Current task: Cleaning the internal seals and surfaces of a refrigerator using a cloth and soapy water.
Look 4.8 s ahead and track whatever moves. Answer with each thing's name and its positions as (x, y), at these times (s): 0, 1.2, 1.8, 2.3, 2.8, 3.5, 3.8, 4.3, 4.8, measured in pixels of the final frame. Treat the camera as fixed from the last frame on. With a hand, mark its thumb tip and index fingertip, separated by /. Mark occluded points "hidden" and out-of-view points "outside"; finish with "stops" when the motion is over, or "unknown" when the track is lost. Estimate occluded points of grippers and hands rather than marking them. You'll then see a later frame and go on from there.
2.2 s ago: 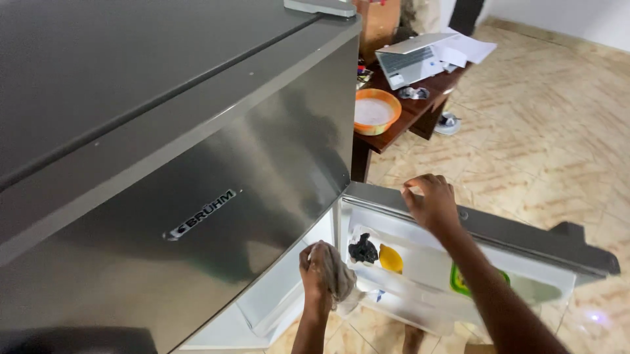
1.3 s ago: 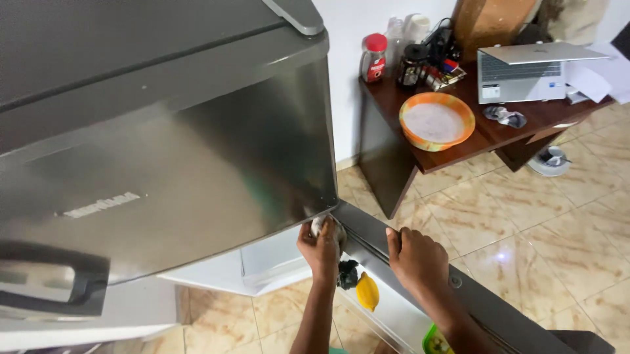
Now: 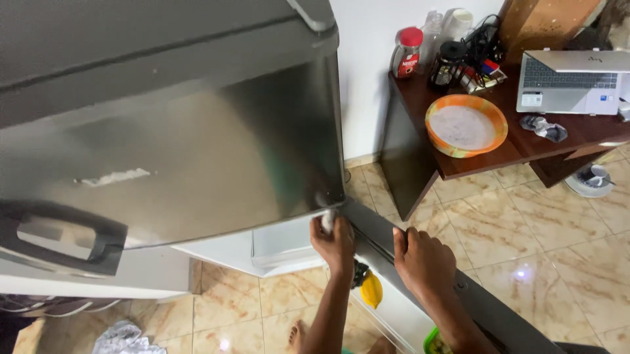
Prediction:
grey cleaning cloth: (329, 222) (331, 217) (328, 219) (329, 219) (350, 242) (331, 220) (339, 228) (372, 263) (361, 268)
left hand: (337, 215)/(334, 219) (339, 213)/(328, 206) (338, 211)/(328, 212) (336, 214)/(326, 209) (364, 237)/(340, 232) (341, 217)/(324, 213) (351, 226)/(336, 224) (389, 260)/(377, 259) (347, 228)/(341, 239)

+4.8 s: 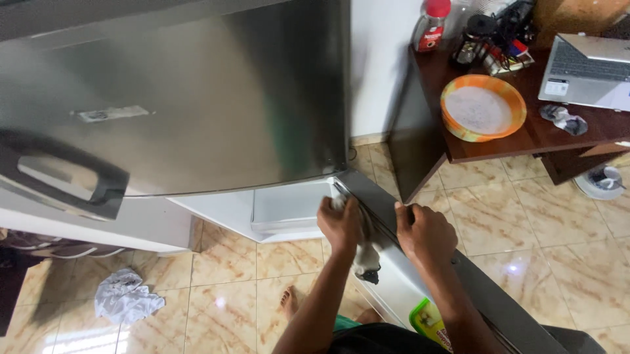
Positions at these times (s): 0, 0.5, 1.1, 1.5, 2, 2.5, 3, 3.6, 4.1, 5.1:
grey cleaning cloth: (362, 241) (343, 221) (342, 218) (342, 224) (320, 233) (275, 246) (272, 257) (269, 267) (257, 277) (219, 305)
small black plastic bag: (369, 275) (369, 275) (369, 275) (369, 275) (369, 275) (369, 275) (361, 245) (365, 273) (342, 265) (288, 252)
lower refrigerator door: (431, 282) (417, 278) (404, 276) (398, 280) (385, 290) (374, 312) stops
left hand: (353, 201)/(345, 211) (338, 190)/(333, 186) (342, 190)/(339, 189) (343, 199)/(342, 194) (305, 209)/(310, 207) (276, 232)/(275, 238) (277, 242)/(273, 246) (278, 243)/(269, 253) (279, 253)/(269, 257) (254, 260)/(260, 263)
right hand: (398, 204)/(410, 220) (399, 206)/(409, 223) (400, 208)/(411, 226) (402, 211)/(412, 228) (403, 207)/(412, 222) (393, 250)/(396, 254) (360, 250)/(367, 248) (369, 277)/(364, 262) (336, 261)/(351, 263) (290, 256)/(307, 247)

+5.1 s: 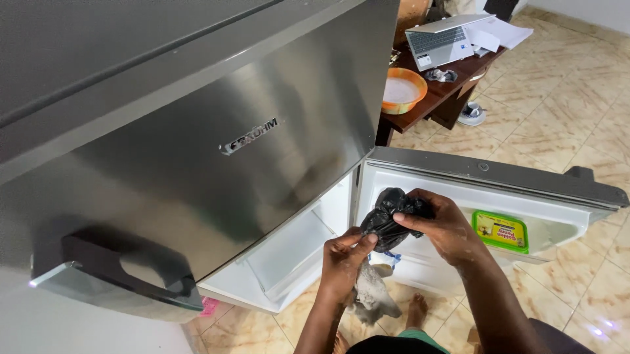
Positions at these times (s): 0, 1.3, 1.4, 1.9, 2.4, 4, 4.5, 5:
grey cleaning cloth: (372, 297) (365, 293) (364, 293) (360, 295) (355, 283) (309, 222) (325, 198) (383, 249)
small black plastic bag: (391, 218) (384, 215) (383, 215) (374, 208) (368, 234) (424, 200) (410, 212) (401, 209)
left hand: (374, 239)/(377, 241) (371, 242)/(367, 238) (373, 244)/(365, 239) (362, 239)/(335, 223) (362, 232)/(354, 227) (390, 295)/(410, 280) (413, 215)/(413, 201) (388, 210)/(387, 200)
right hand: (396, 217)/(398, 208) (380, 201)/(389, 208) (380, 201)/(386, 205) (373, 215)/(375, 211) (375, 231)/(370, 229) (434, 165)/(428, 183) (402, 175)/(402, 195) (423, 199)/(425, 191)

